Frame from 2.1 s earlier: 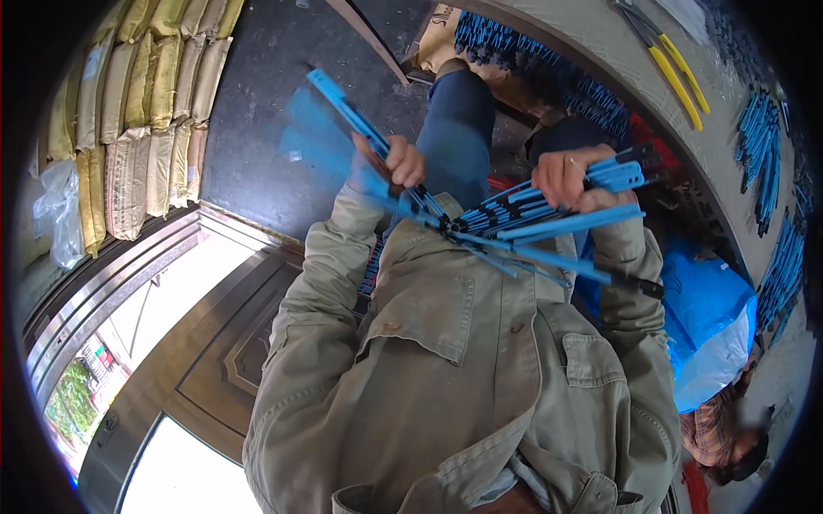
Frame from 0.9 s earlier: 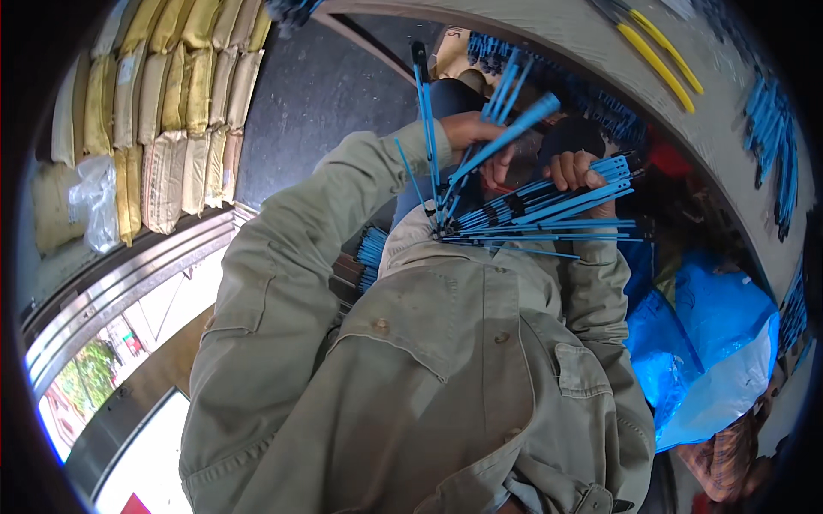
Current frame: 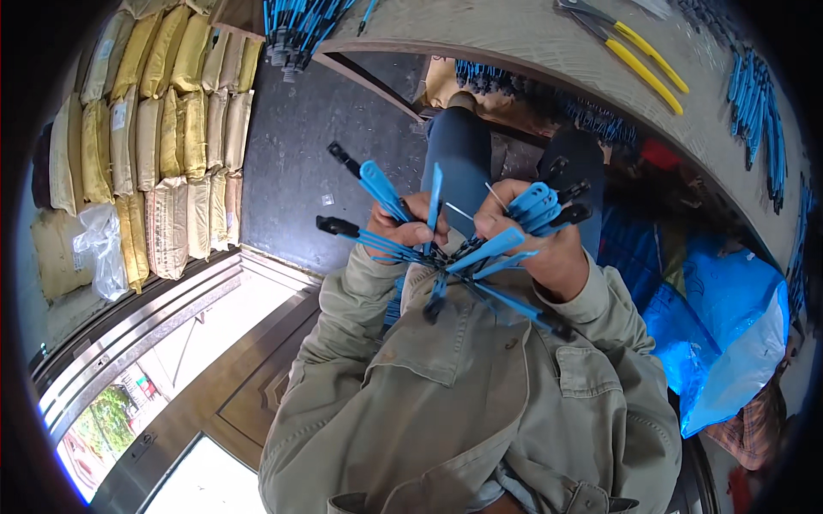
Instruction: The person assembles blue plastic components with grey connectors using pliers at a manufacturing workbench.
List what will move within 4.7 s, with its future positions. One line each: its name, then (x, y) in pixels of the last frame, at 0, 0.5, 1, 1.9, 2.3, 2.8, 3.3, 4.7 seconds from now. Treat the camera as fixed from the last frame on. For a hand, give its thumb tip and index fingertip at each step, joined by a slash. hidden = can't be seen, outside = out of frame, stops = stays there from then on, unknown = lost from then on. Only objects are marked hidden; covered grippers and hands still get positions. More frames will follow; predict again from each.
bundle of blue umbrella ribs: (457, 254) (443, 260) (448, 261) (494, 299) (489, 295) (487, 299) (474, 262) (457, 223)
left hand: (431, 236)/(441, 227) (415, 246)/(425, 239) (417, 246)/(426, 242) (445, 251)/(437, 233) (466, 273)/(470, 253) (470, 266)/(479, 244) (461, 252)/(457, 238) (436, 242)/(453, 210)
right hand: (481, 217)/(489, 230) (446, 240)/(462, 247) (449, 241)/(462, 246) (518, 331)/(530, 324) (485, 286)/(505, 284) (479, 279)/(496, 279) (455, 233)/(467, 226) outside

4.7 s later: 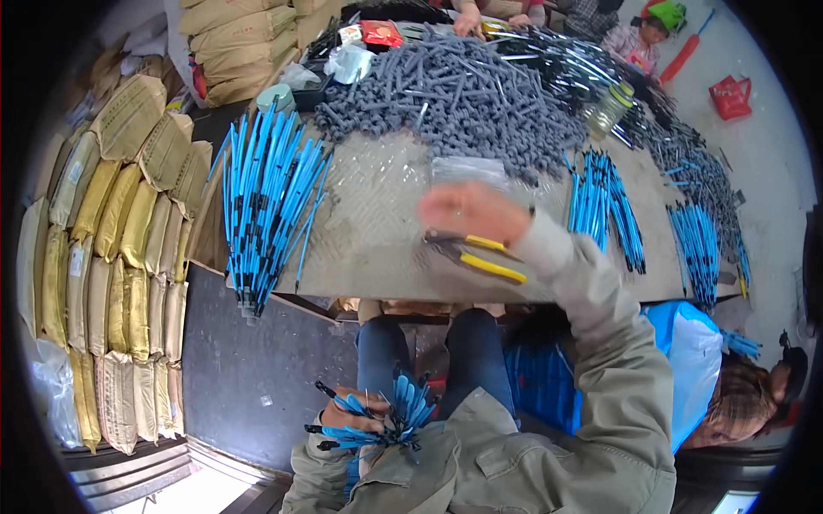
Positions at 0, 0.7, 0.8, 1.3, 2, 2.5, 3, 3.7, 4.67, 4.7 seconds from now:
bundle of blue umbrella ribs: (390, 418) (399, 421) (405, 420) (427, 445) (422, 456) (417, 463) (415, 463) (416, 463) (426, 467) (426, 467)
grey plastic connector tube: hidden (409, 191) (409, 296) (412, 445) (423, 442) (418, 449) (416, 446) (416, 446) (426, 457) (426, 457)
left hand: (378, 433)/(385, 410) (390, 434)/(397, 410) (396, 436)/(403, 412) (412, 454)/(418, 429) (420, 461)/(412, 444) (415, 468)/(402, 453) (420, 463)/(403, 450) (414, 465)/(407, 438) (408, 460)/(408, 449) (408, 460)/(407, 450)
right hand: (436, 230)/(425, 216) (413, 184)/(403, 154) (412, 274)/(392, 234) (427, 436)/(399, 402) (429, 444)/(419, 435) (421, 446)/(411, 439) (419, 446)/(415, 439) (424, 461)/(415, 430) (437, 473)/(427, 448) (438, 473)/(428, 448)

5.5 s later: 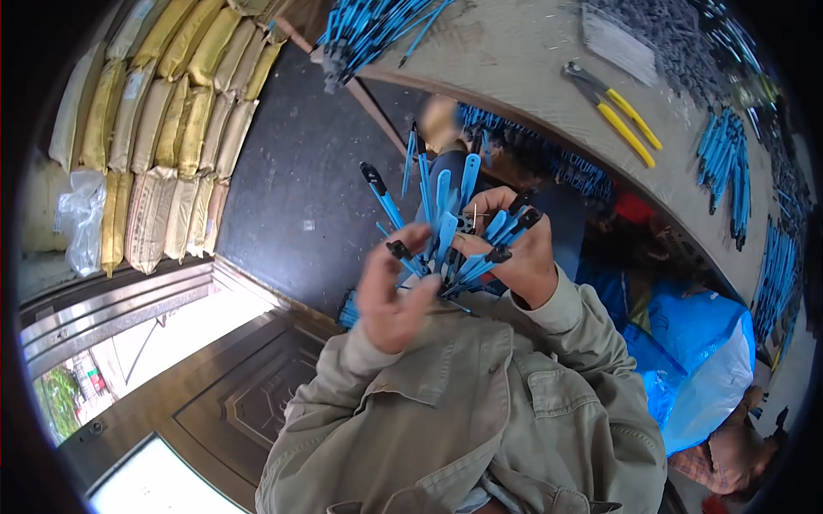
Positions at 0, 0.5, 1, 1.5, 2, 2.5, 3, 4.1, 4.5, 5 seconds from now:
bundle of blue umbrella ribs: (446, 238) (488, 252) (450, 258) (451, 304) (456, 292) (520, 231) (438, 258) (449, 307) (445, 279) (452, 280)
grey plastic connector tube: (463, 225) (491, 252) (451, 264) (451, 299) (454, 287) (524, 241) (437, 263) (449, 305) (444, 284) (451, 282)
yellow-handled pliers: (617, 113) (617, 113) (617, 113) (617, 113) (617, 113) (603, 100) (548, 239) (521, 316) (512, 268) (518, 269)
left hand: (424, 274)/(405, 228) (468, 277)/(482, 234) (467, 289)/(466, 246) (469, 327)/(469, 286) (482, 303)/(477, 269) (527, 262)/(522, 243) (472, 291)/(473, 257) (465, 347)/(485, 285) (476, 316)/(476, 257) (484, 312)/(486, 252)
right hand: (452, 243)/(471, 215) (483, 272)/(504, 244) (504, 291)/(494, 253) (465, 312)/(468, 302) (471, 292)/(472, 280) (624, 122)/(636, 116) (568, 227)/(566, 217) (551, 334)/(541, 305) (546, 272)/(534, 248) (554, 253)/(543, 237)

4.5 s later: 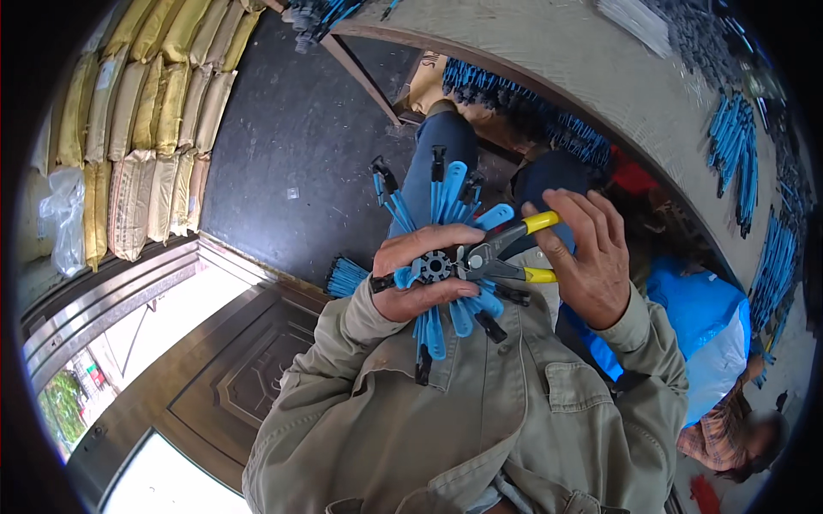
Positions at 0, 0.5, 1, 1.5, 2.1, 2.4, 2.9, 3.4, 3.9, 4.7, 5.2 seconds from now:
bundle of blue umbrella ribs: (437, 261) (452, 259) (456, 271) (444, 271) (443, 249) (450, 242) (456, 256) (474, 194) (584, 40) outside outside
grey plastic connector tube: (436, 266) (444, 264) (449, 275) (439, 273) (437, 256) (441, 247) (453, 261) (462, 210) hidden hidden hidden
yellow-handled pliers: (512, 251) (519, 251) (523, 300) (518, 299) (508, 256) (517, 247) (547, 259) (634, 139) (655, 101) stops
left hand: (472, 301)/(472, 236) (480, 298)/(484, 233) (468, 320)/(492, 263) (458, 322)/(483, 266) (474, 288)/(463, 234) (479, 282)/(468, 227) (474, 304)/(475, 253) (475, 243)/(470, 203) (576, 79)/(575, 18) (292, 16)/(272, 1) outside
right hand: (548, 252)/(536, 227) (557, 232)/(546, 216) (582, 343)/(551, 324) (583, 339)/(535, 303) (529, 267)/(528, 246) (543, 264)/(549, 248) (580, 289)/(574, 257) (630, 175)/(648, 158) (503, 193)/(563, 99) outside outside

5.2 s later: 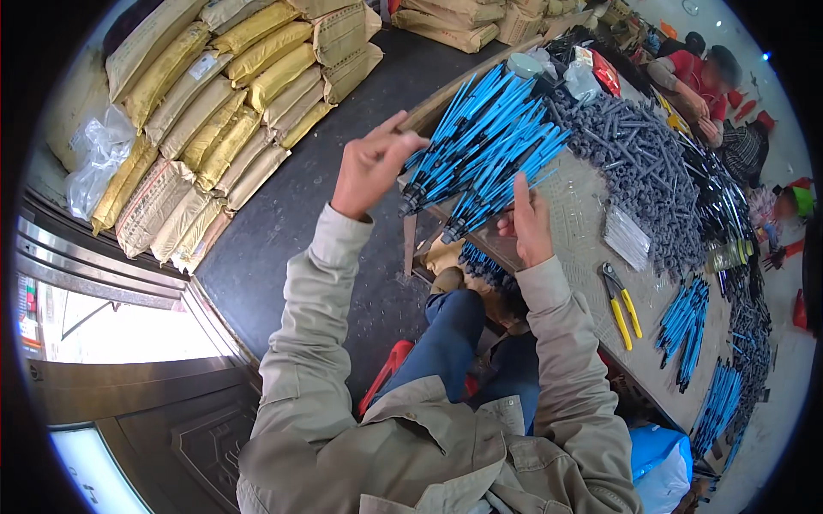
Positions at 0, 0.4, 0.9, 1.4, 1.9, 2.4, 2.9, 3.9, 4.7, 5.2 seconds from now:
bunch of blue hinged ribs: hidden hidden hidden (676, 322) (607, 316) (575, 319) (562, 338) (576, 305) (583, 332) (591, 311)
blue hinged rib: hidden hidden hidden hidden hidden hidden (682, 329) (679, 309) hidden hidden
blue hinged rib: hidden hidden hidden hidden hidden hidden hidden hidden (668, 305) (626, 319)
left hand: (396, 132)/(409, 123) (405, 190)/(406, 161) (397, 218)/(378, 182) (555, 298)/(561, 291) (612, 282)/(610, 261) (586, 257)/(583, 265) (578, 282)/(581, 290) (601, 276)/(604, 268) (601, 283)/(602, 281) (615, 272)/(617, 260)
right hand: (525, 175)/(509, 196) (501, 167)/(490, 200) (542, 202)/(532, 234) (677, 315)/(681, 318) (595, 358)/(608, 357) (616, 340)/(619, 336) (685, 315)/(686, 323) (675, 323)/(681, 315) (681, 295)/(681, 303) (639, 331)/(614, 332)

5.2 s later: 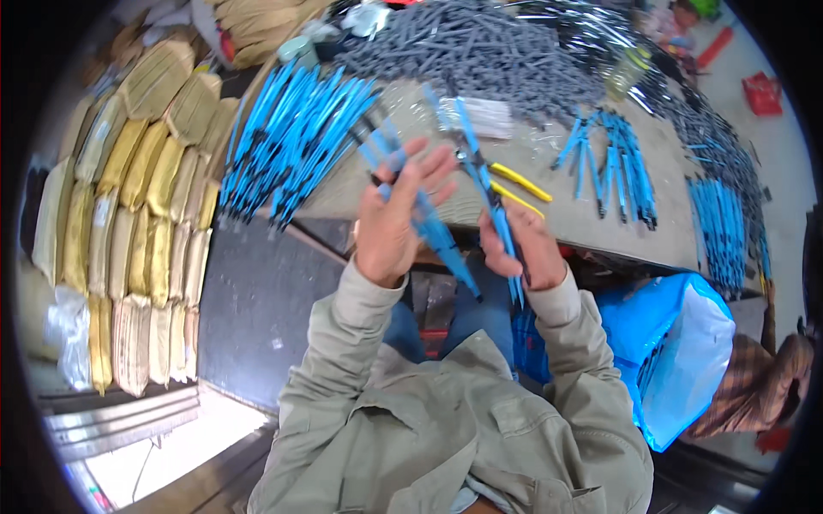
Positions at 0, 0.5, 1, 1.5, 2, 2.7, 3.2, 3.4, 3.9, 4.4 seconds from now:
bunch of blue hinged ribs: (418, 212) (402, 210) (417, 232) (427, 233) (404, 204) (390, 213) (431, 242) (437, 238) (428, 204) (404, 214)
blue hinged rib: (489, 193) (429, 236) hidden hidden hidden hidden hidden hidden hidden hidden
blue hinged rib: hidden hidden (568, 140) (574, 136) (455, 220) hidden hidden hidden hidden hidden
blue hinged rib: hidden hidden hidden hidden hidden (585, 142) (628, 182) (638, 196) (447, 225) hidden
left hand: (407, 161)/(418, 148) (409, 186)/(402, 170) (379, 187)/(378, 168) (413, 192)/(424, 179) (418, 169)/(418, 157) (379, 177)/(373, 167) (411, 201)/(439, 194) (419, 184)/(444, 180) (438, 180)/(440, 163) (397, 177)/(390, 167)
right hand: (514, 196)/(485, 213) (441, 260)/(440, 260) (564, 122)/(577, 131) (578, 147)/(569, 142) (478, 246)/(469, 236) (572, 151)/(586, 153) (628, 192)/(624, 188) (625, 230)/(623, 216) (507, 256)/(502, 242) (611, 169)/(616, 170)

